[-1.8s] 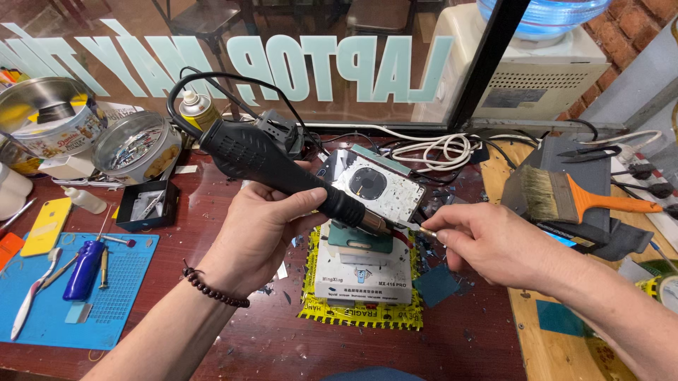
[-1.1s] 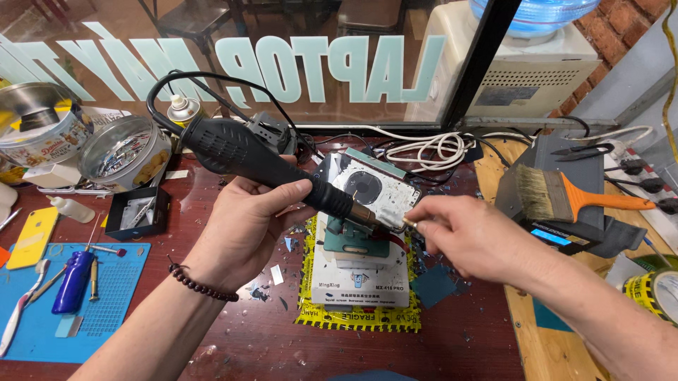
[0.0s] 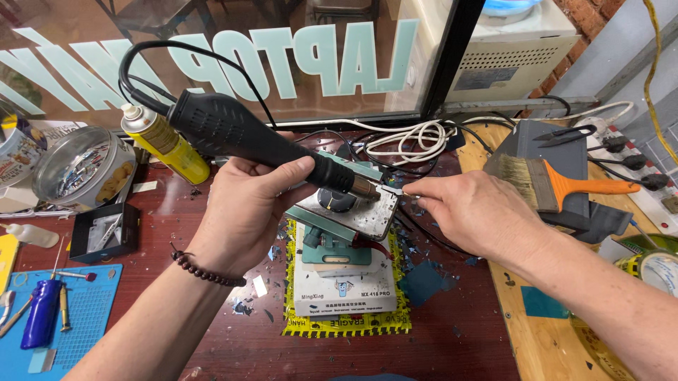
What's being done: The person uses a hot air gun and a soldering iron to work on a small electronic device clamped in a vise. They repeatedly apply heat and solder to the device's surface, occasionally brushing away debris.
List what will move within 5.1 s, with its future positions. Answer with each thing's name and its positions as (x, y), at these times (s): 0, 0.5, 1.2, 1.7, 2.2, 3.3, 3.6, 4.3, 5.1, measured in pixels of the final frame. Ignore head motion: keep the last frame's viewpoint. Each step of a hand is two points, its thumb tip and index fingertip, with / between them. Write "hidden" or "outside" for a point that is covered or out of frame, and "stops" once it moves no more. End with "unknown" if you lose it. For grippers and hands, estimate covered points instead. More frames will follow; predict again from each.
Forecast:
black hot air gun: (265, 145) (255, 145) (179, 104) (212, 94) (219, 87) (216, 86) (215, 88) (209, 89) (215, 98)
thin metal scraper knife: (408, 194) (399, 189) (420, 176) (425, 193) (416, 193) (407, 189) (402, 188) (416, 173) (418, 197)
left hand: (303, 162)/(297, 143) (293, 160)/(287, 141) (219, 114)/(213, 103) (236, 101)/(234, 102) (246, 95)/(243, 92) (246, 99)/(240, 93) (246, 101)/(240, 94) (236, 104)/(234, 91) (233, 111)/(232, 105)
right hand: (418, 201)/(407, 187) (407, 197)/(397, 185) (427, 177)/(430, 179) (436, 203)/(431, 183) (422, 200)/(428, 191) (416, 191)/(427, 189) (412, 188)/(419, 188) (429, 183)/(431, 179) (427, 204)/(439, 198)

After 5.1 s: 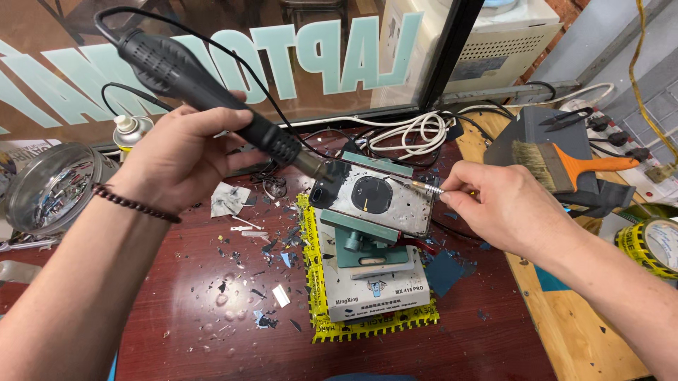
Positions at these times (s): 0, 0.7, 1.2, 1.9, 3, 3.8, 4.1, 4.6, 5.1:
black hot air gun: (220, 104) (255, 103) (228, 108) (235, 108) (226, 113) (233, 115) (223, 102) (221, 107) (249, 102)
thin metal scraper knife: (432, 189) (422, 183) (422, 184) (415, 184) (411, 182) (392, 177) (392, 179) (433, 191) (390, 178)
left hand: (241, 116)/(238, 110) (282, 117)/(277, 102) (257, 121)/(252, 106) (263, 120)/(256, 110) (254, 121)/(250, 112) (260, 122)/(255, 117) (250, 112)/(243, 99) (247, 117)/(242, 100) (276, 112)/(272, 104)
right hand: (443, 196)/(452, 189) (431, 188)/(440, 185) (429, 188)/(433, 179) (425, 185)/(423, 179) (423, 183)/(423, 178) (405, 178)/(398, 173) (400, 180)/(394, 172) (457, 200)/(453, 193) (406, 182)/(402, 179)

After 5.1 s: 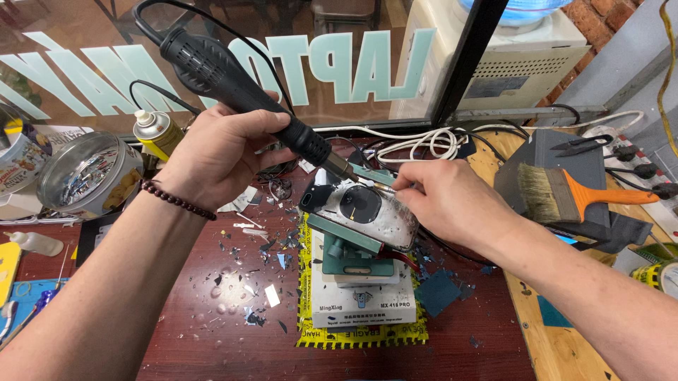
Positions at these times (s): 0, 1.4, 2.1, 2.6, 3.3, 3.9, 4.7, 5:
black hot air gun: (255, 105) (317, 119) (294, 149) (301, 154) (291, 135) (323, 163) (326, 176) (324, 175)
thin metal scraper knife: (390, 189) (452, 215) (448, 213) (443, 212) (441, 208) (451, 195) (440, 207) (440, 206)
left hand: (280, 116)/(278, 109) (342, 135)/(333, 127) (327, 168)/(319, 142) (330, 172)/(324, 152) (327, 153)/(317, 135) (351, 183)/(346, 159) (356, 195)/(350, 182) (356, 194)/(348, 182)
right hand: (405, 196)/(402, 192) (463, 224)/(470, 217) (457, 220)/(463, 214) (453, 221)/(455, 213) (450, 218)/(455, 207) (458, 208)/(455, 203) (452, 214)/(454, 211) (449, 211)/(451, 206)

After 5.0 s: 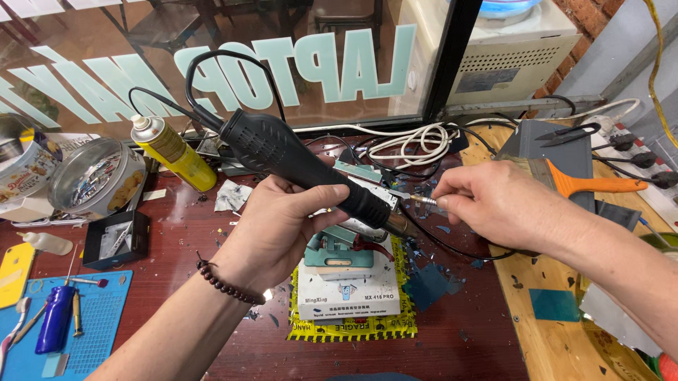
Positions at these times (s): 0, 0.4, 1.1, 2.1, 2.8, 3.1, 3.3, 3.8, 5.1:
black hot air gun: (307, 171) (303, 170) (289, 160) (257, 168) (209, 125) (232, 105) (247, 101) (214, 116) (214, 113)
thin metal scraper knife: (428, 200) (422, 197) (426, 198) (383, 179) (384, 190) (390, 186) (385, 189) (387, 203) (363, 212)
left hand: (338, 189)/(331, 177) (336, 186)/(329, 175) (315, 173)/(312, 153) (279, 177)/(279, 157) (234, 134)/(225, 127) (255, 115)/(250, 110) (273, 114)/(272, 109) (239, 131)/(238, 117) (238, 128)/(238, 117)
right hand: (435, 204)/(439, 200) (434, 197)/(439, 198) (437, 198)/(442, 200) (401, 178)/(397, 181) (390, 193)/(393, 192) (395, 194)/(405, 187) (393, 199)/(400, 197) (390, 215)/(399, 208) (370, 225)/(374, 218)

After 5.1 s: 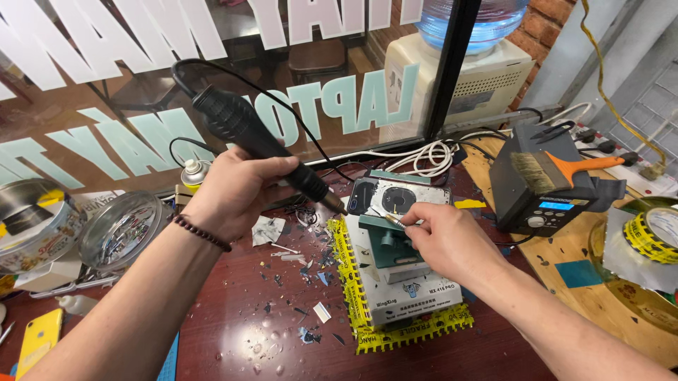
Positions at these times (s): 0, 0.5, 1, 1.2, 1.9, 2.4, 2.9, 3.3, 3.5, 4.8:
black hot air gun: (265, 149) (307, 127) (313, 130) (312, 130) (312, 131) (313, 131) (312, 132) (303, 124) (310, 125) (321, 127)
thin metal scraper knife: (399, 222) (412, 222) (416, 219) (414, 225) (411, 224) (416, 215) (408, 218) (407, 220) (405, 213) (403, 221)
left hand: (288, 160)/(284, 151) (328, 142)/(323, 133) (334, 145)/(332, 135) (333, 146)/(332, 139) (332, 148)/(331, 139) (332, 148)/(331, 140) (330, 148)/(329, 138) (325, 143)/(321, 129) (332, 146)/(328, 133) (342, 150)/(339, 138)
right hand: (410, 232)/(409, 227) (423, 221)/(417, 216) (428, 219)/(429, 216) (421, 226)/(419, 223) (419, 224)/(417, 219) (424, 216)/(421, 215) (419, 220)/(420, 218) (421, 220)/(416, 218) (413, 216)/(410, 213) (410, 220)/(409, 216)

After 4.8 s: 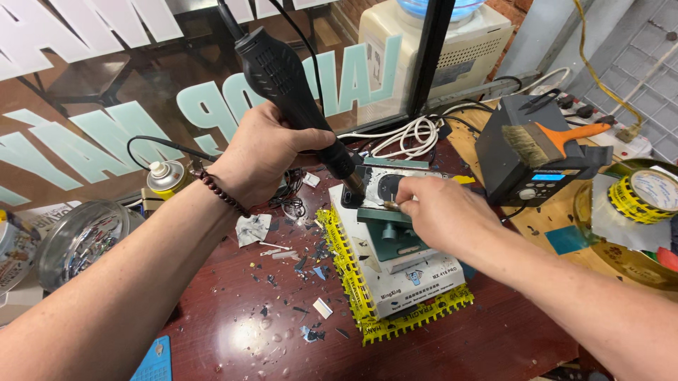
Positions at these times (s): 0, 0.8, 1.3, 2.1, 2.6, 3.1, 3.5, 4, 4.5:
black hot air gun: (302, 113) (299, 110) (294, 111) (292, 116) (276, 122) (283, 123) (270, 125) (278, 121) (279, 114)
thin metal scraper knife: (396, 206) (412, 189) (399, 206) (395, 203) (398, 207) (400, 202) (402, 199) stops
left hand: (328, 138)/(323, 124) (326, 129)/(320, 116) (320, 131)/(314, 117) (315, 132)/(311, 123) (297, 132)/(298, 128) (305, 133)/(303, 129) (293, 133)/(290, 128) (303, 131)/(301, 128) (305, 129)/(300, 122)
right hand: (404, 205)/(402, 201) (410, 192)/(408, 192) (406, 209)/(405, 203) (407, 206)/(404, 205) (409, 208)/(418, 207) (408, 203)/(413, 199) stops

